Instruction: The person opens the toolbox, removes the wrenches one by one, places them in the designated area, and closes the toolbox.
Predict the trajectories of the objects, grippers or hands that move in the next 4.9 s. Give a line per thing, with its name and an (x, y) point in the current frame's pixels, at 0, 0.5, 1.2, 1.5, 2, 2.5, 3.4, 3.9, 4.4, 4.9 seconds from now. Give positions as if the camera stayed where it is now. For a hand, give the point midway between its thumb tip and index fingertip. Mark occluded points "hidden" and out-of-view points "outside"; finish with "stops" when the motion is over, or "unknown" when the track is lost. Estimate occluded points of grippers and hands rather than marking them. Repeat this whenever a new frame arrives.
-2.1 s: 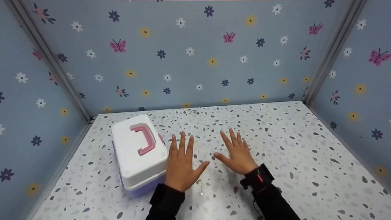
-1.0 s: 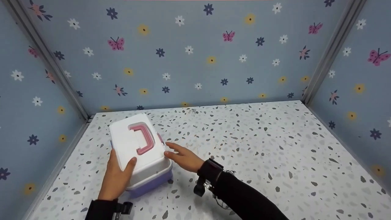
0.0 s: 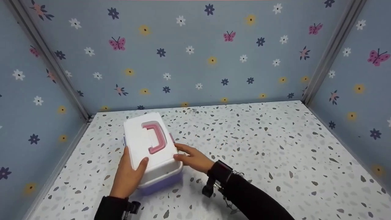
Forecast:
purple toolbox with white lid and pink handle: (152, 152) (170, 150) (193, 150) (199, 150) (209, 151) stops
left hand: (131, 148) (150, 146) (172, 145) (179, 145) (189, 144) (191, 144) (217, 162) stops
right hand: (169, 147) (186, 147) (208, 149) (215, 151) (226, 152) (228, 151) (226, 139) stops

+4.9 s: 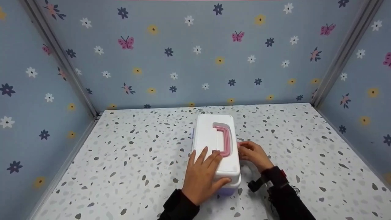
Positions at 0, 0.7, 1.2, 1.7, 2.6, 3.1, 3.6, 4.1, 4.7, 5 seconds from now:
left hand: (222, 165) (222, 165) (222, 165) (222, 165) (222, 164) (223, 164) (237, 172) (236, 172) (228, 160) (218, 153)
right hand: (233, 143) (234, 145) (240, 146) (239, 152) (230, 154) (234, 144) (232, 142) (233, 143) stops

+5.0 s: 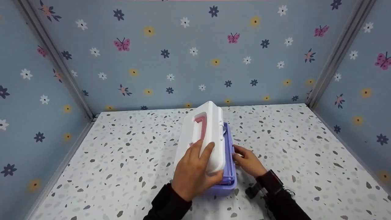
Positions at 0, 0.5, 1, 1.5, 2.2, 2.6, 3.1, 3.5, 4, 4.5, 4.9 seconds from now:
purple toolbox with white lid and pink handle: (207, 151) (207, 150) (202, 151) (196, 153) (192, 153) stops
left hand: (214, 154) (200, 148) (168, 140) (142, 141) (134, 153) (136, 161) (138, 163) (138, 165) (128, 144) (150, 130) (155, 139)

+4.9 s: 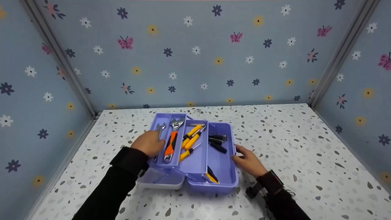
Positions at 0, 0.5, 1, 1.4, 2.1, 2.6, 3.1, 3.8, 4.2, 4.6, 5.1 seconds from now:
silver open-ended wrench: (158, 139) (157, 140) (157, 140) (157, 140) (157, 141) (167, 127) (196, 139) (221, 155) (220, 157) (222, 158) (238, 146)
left hand: (158, 137) (154, 143) (154, 142) (154, 142) (155, 137) (165, 129) (190, 139) (213, 157) (213, 159) (207, 157) (159, 135)
right hand: (226, 147) (226, 147) (227, 147) (227, 147) (227, 147) (232, 140) (226, 139) (211, 154) (210, 158) (214, 156) (231, 145)

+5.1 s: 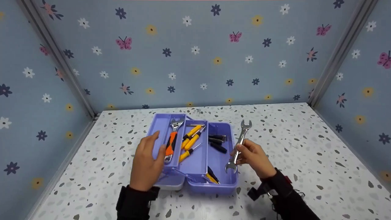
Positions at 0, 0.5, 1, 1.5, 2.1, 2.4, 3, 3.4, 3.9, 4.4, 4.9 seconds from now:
silver open-ended wrench: (238, 147) (256, 136) (258, 140) (258, 147) (257, 149) (256, 151) stops
left hand: (158, 136) (138, 140) (138, 145) stops
right hand: (231, 145) (248, 134) (252, 137) (252, 145) (251, 148) (251, 152) (251, 154) (251, 156) (248, 149) (231, 138) (226, 145)

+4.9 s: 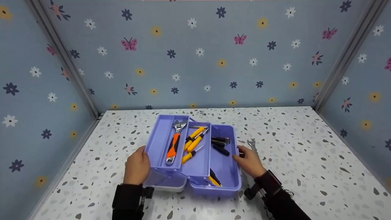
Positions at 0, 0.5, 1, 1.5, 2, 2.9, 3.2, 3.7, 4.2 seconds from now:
adjustable wrench with orange and black handle: (174, 142) (174, 142) (174, 142) (174, 142) (175, 142) (173, 138) (169, 135) (166, 133) (165, 129)
left hand: (141, 146) (142, 143) (154, 128) (173, 136) (172, 143) (174, 143) (172, 137) (168, 133) (167, 129)

